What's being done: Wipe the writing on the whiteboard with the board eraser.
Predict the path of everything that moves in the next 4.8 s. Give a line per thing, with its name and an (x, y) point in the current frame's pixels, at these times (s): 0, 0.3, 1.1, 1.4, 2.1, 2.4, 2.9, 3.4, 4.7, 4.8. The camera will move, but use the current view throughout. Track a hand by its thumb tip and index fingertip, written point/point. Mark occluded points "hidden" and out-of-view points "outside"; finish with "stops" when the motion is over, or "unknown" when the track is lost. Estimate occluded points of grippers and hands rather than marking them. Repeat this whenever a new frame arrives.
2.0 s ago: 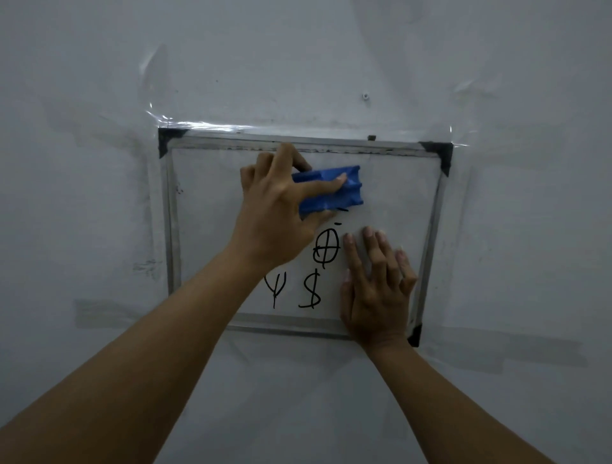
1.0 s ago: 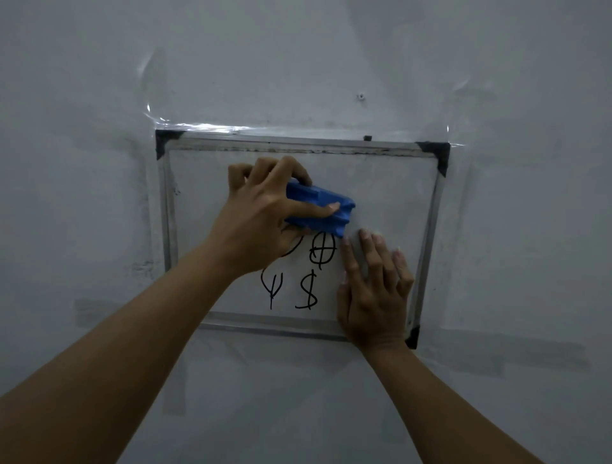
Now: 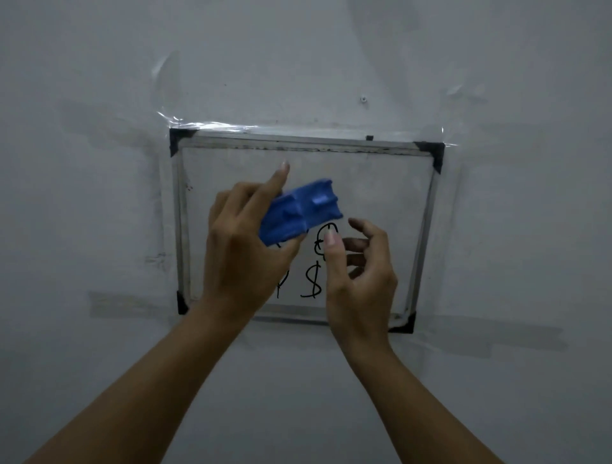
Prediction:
blue board eraser: (298, 210) (339, 239) (365, 221) (362, 227) (351, 234) (341, 246) (342, 241) (327, 268) (322, 286) (309, 304)
left hand: (300, 231)/(272, 169) (334, 263)/(318, 210) (276, 238)/(260, 188) (275, 238)/(260, 190) (259, 229)/(260, 193) (259, 229)/(258, 193) (259, 230)/(259, 193) stops
right hand: (334, 231)/(349, 219) (337, 220)/(375, 214) (360, 228)/(385, 188) (353, 233)/(374, 197) (342, 238)/(358, 204) (336, 248)/(347, 215) (333, 246)/(350, 213) (323, 271)/(332, 240) (317, 290)/(325, 258) (305, 309)/(304, 275)

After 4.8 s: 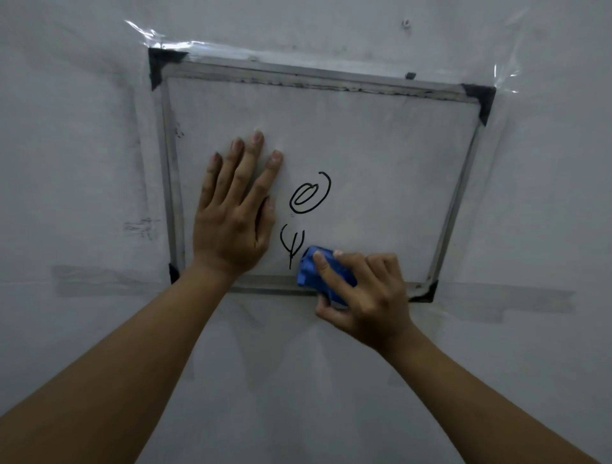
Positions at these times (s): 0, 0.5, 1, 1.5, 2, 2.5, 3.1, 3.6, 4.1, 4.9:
blue board eraser: (328, 276) (361, 234) (370, 211) (366, 191) (332, 208) (342, 192) (317, 214) (317, 197) (302, 234) (314, 245)
left hand: (265, 192)/(265, 148) (265, 192)/(264, 148) (266, 193)/(265, 149) (267, 193)/(263, 148) (252, 194)/(257, 149) (254, 194)/(255, 152) (256, 195)/(249, 150) (238, 194)/(245, 154) (239, 200)/(243, 156) (238, 204)/(242, 162)
right hand: (322, 281)/(324, 243) (351, 237)/(365, 203) (359, 215)/(384, 177) (356, 197)/(376, 155) (326, 213)/(341, 173) (333, 197)/(349, 155) (313, 218)/(319, 177) (310, 203)/(325, 163) (302, 241)/(297, 201) (312, 248)/(312, 214)

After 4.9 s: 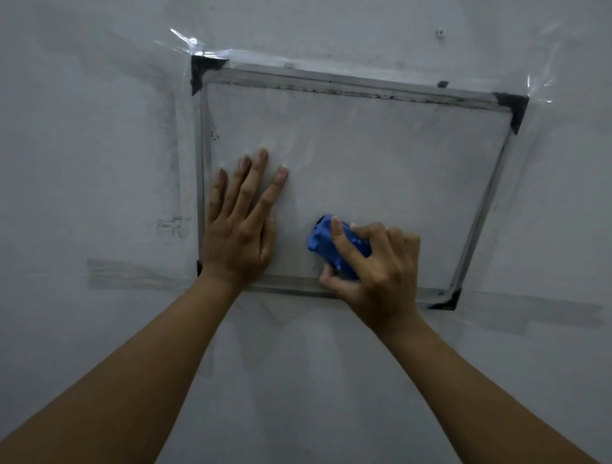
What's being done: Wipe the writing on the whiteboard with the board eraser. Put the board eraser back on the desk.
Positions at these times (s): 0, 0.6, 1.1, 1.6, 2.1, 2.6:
blue board eraser: (339, 248) (340, 249) (441, 209) (308, 179) (251, 284) (215, 430)
left hand: (266, 205)/(272, 165) (268, 206)/(273, 164) (268, 205)/(276, 168) (194, 210)/(200, 195) (239, 300)/(219, 252) outside/(205, 417)
right hand: (337, 251)/(338, 217) (336, 252)/(347, 221) (424, 207)/(477, 188) (295, 182)/(331, 144) (249, 278)/(289, 227) (256, 454)/(283, 371)

